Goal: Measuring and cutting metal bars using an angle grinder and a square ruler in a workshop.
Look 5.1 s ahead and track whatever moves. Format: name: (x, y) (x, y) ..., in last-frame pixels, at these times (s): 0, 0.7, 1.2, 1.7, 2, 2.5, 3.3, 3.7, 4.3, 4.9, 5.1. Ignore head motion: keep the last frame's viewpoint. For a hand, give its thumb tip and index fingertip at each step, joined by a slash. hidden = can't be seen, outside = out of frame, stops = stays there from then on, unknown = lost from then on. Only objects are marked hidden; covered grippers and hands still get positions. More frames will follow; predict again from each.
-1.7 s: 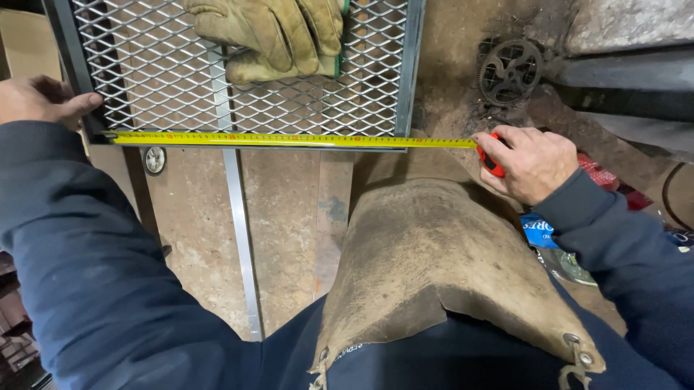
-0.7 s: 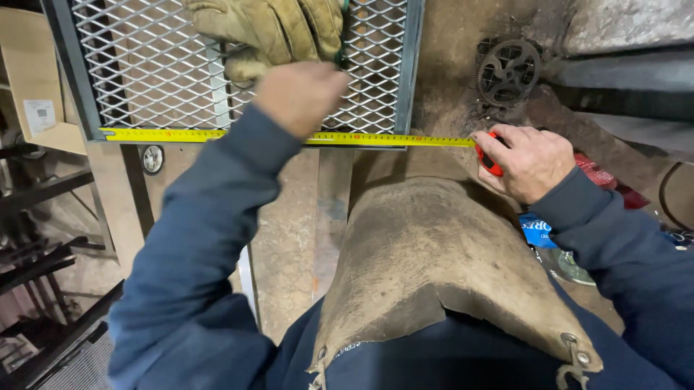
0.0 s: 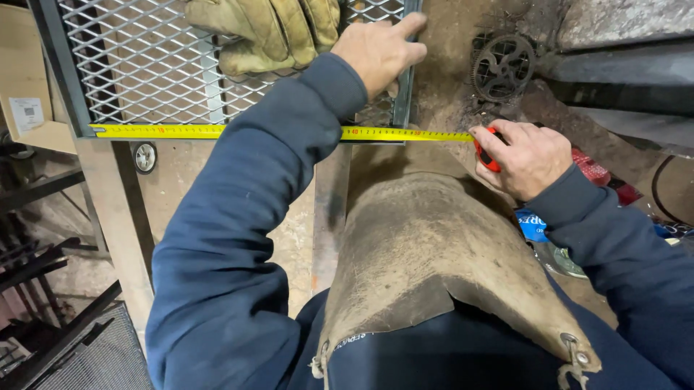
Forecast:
red tape measure: (488, 151) (485, 149) (485, 149) (485, 149) (484, 149) (484, 148) (484, 148) (486, 147) (501, 148) (448, 233) (433, 302)
left hand: (395, 85)/(411, 57) (394, 81)/(413, 51) (393, 80)/(412, 50) (393, 80)/(414, 47) (392, 82)/(414, 47) (392, 82)/(414, 47) (391, 80)/(413, 45) (395, 74)/(431, 37) (444, 23)/(435, 26) (395, 297)/(380, 273) (392, 341)/(395, 315)
right hand: (477, 160)/(475, 131) (475, 157)/(474, 127) (475, 156)/(474, 127) (474, 153)/(473, 126) (474, 153)/(473, 126) (473, 154)/(474, 125) (473, 153)/(474, 126) (476, 158)/(472, 129) (489, 150)/(487, 124) (440, 239)/(417, 236) (433, 304)/(406, 312)

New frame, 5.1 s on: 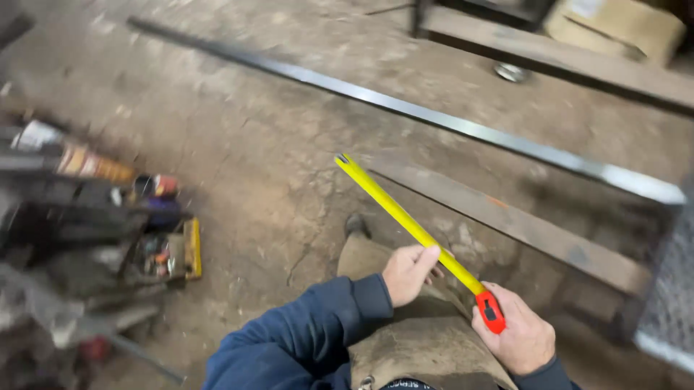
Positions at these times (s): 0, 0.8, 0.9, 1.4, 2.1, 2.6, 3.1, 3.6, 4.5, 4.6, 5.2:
red tape measure: (490, 311) (224, 157) (223, 139) (43, 147) outside stops
long thin metal bar: (92, 323) (92, 323) (92, 323) (92, 323) (92, 323) (92, 323) (117, 218) (142, 230) (24, 202) (10, 195) outside
steel vise handle: hidden hidden hidden hidden outside outside outside outside (51, 161) (46, 156) (46, 156)
left hand: (435, 252)/(446, 262) (224, 176)/(239, 183) (202, 168)/(217, 172) (32, 138)/(49, 151) outside outside (69, 234)/(85, 237) (93, 245)/(106, 249) outside/(4, 232) outside (46, 252)/(71, 246)
right hand: (475, 307)/(486, 283) (226, 167)/(208, 133) (220, 149)/(210, 122) (20, 94)/(45, 121) (1, 135)/(9, 134) outside outside outside outside outside outside

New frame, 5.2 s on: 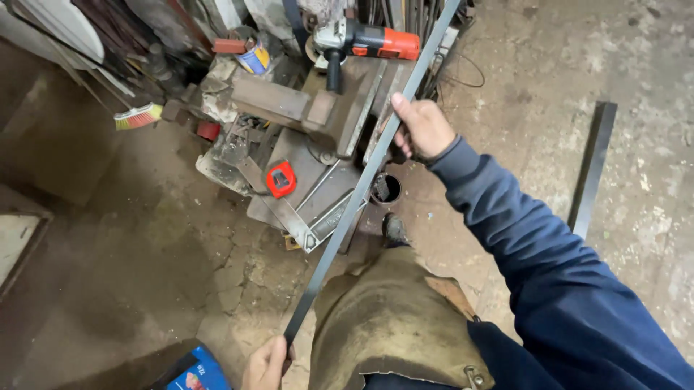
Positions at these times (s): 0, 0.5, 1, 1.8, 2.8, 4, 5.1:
red tape measure: (281, 180) (281, 180) (281, 180) (281, 180) (281, 180) (265, 177) (486, 174)
long thin metal bar: (374, 163) (373, 129) (374, 120) (389, 94) (380, 93) outside outside
steel vise handle: (416, 171) (416, 171) (416, 171) (422, 182) (442, 96) (441, 105) (441, 105)
thin metal scriber: (317, 186) (317, 186) (317, 186) (317, 186) (317, 186) (303, 196) (484, 132)
left hand: (278, 341)/(291, 357) (310, 288)/(312, 308) (321, 260)/(321, 285) (333, 237)/(331, 264) (330, 233)/(331, 257) (284, 189)/(253, 165) (498, 178)/(467, 151)
right hand: (399, 97)/(392, 132) (399, 71)/(399, 51) (419, 64)/(416, 54) (422, 200)/(422, 183) (441, 107)/(431, 94) (325, 187)/(314, 179) (496, 170)/(482, 167)

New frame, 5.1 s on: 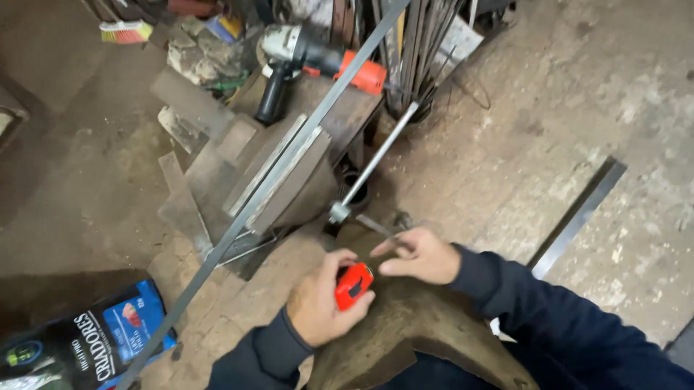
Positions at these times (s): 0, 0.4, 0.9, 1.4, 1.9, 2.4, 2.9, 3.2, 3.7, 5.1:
red tape measure: (354, 286) (363, 263) (339, 156) (389, 16) (397, 9) (409, 9) (371, 45) (306, 146) (297, 154) (281, 178)
thin metal scriber: (382, 230) (376, 201) (545, 28) (521, 70) (523, 69) (509, 81) (512, 71) (487, 42) (324, 131) (318, 128)
left hand: (365, 294)/(347, 252) (378, 269)/(364, 233) (353, 151)/(339, 130) (405, 18)/outside (418, 5)/outside outside (385, 42)/(364, 34) (320, 142)/(296, 131) (312, 172)/(313, 126) (331, 144)/(313, 146)
right hand: (386, 268)/(380, 255) (394, 239)/(396, 229) (526, 57)/(507, 75) (506, 115)/(495, 123) (512, 117)/(501, 120) (510, 127)/(499, 129) (506, 117)/(497, 122) (489, 96)/(482, 100) (364, 163)/(365, 163) (337, 99)/(320, 127)

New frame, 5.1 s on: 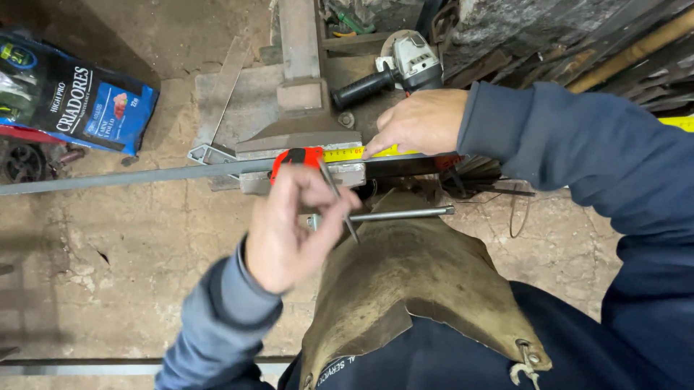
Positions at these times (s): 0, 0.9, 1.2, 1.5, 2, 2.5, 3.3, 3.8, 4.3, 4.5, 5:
red tape measure: (297, 164) (296, 175) (297, 175) (297, 176) (296, 176) (296, 178) (297, 174) (307, 175) (337, 262) (323, 302) (257, 293)
thin metal scriber: (338, 199) (349, 223) (353, 219) (355, 218) (360, 222) (350, 221) (364, 229) (279, 207) (301, 297) (297, 319) (229, 304)
left hand: (344, 204)/(330, 192) (375, 189)/(370, 179) (376, 186)/(373, 177) (377, 184)/(375, 175) (380, 182)/(377, 167) (376, 183)/(374, 170) (387, 208)/(387, 203) (311, 199)/(281, 199) (325, 287)/(308, 267) (316, 311)/(307, 290) (239, 285)/(228, 293)
right hand: (397, 154)/(363, 159) (397, 159)/(362, 160) (397, 159)/(363, 159) (395, 159)/(361, 158) (393, 160)/(362, 159) (393, 158)/(364, 158) (394, 156)/(362, 158) (411, 167)/(363, 164) (363, 267)/(356, 254) (340, 298)/(330, 280) (244, 298)/(244, 279)

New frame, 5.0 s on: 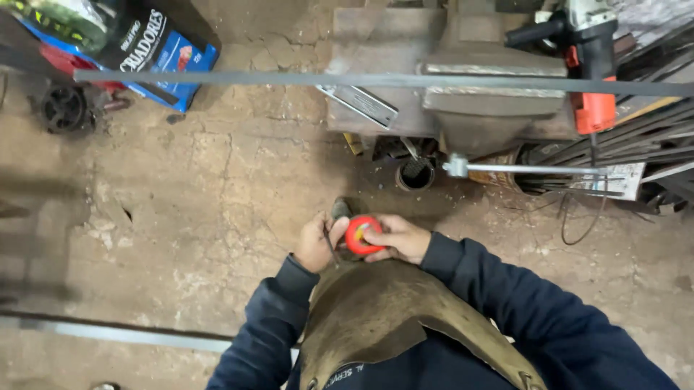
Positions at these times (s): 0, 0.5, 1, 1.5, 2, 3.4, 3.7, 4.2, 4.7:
red tape measure: (364, 235) (381, 64) (386, 66) stops
thin metal scriber: (330, 245) (228, 218) (220, 214) (278, 207) (458, 213) hidden (491, 160) (543, 104) (563, 91)
metal square ruler: (342, 94) (342, 94) (289, 130) (459, 217) (626, 255) (609, 98) (596, 102) stops
left hand: (343, 226)/(329, 234) (232, 200)/(247, 206) (222, 198)/(231, 193) (289, 183)/(293, 177) (480, 209)/(487, 209) (561, 124)/(571, 128) (488, 142)/(509, 158) (503, 105)/(552, 106) (528, 101)/(569, 91)
right hand: (369, 231)/(361, 215) (349, 105)/(359, 68) (304, 154)/(309, 126) (455, 240)/(441, 236) (606, 266)/(646, 256) (628, 135)/(609, 68) (620, 138)/(596, 77) stops

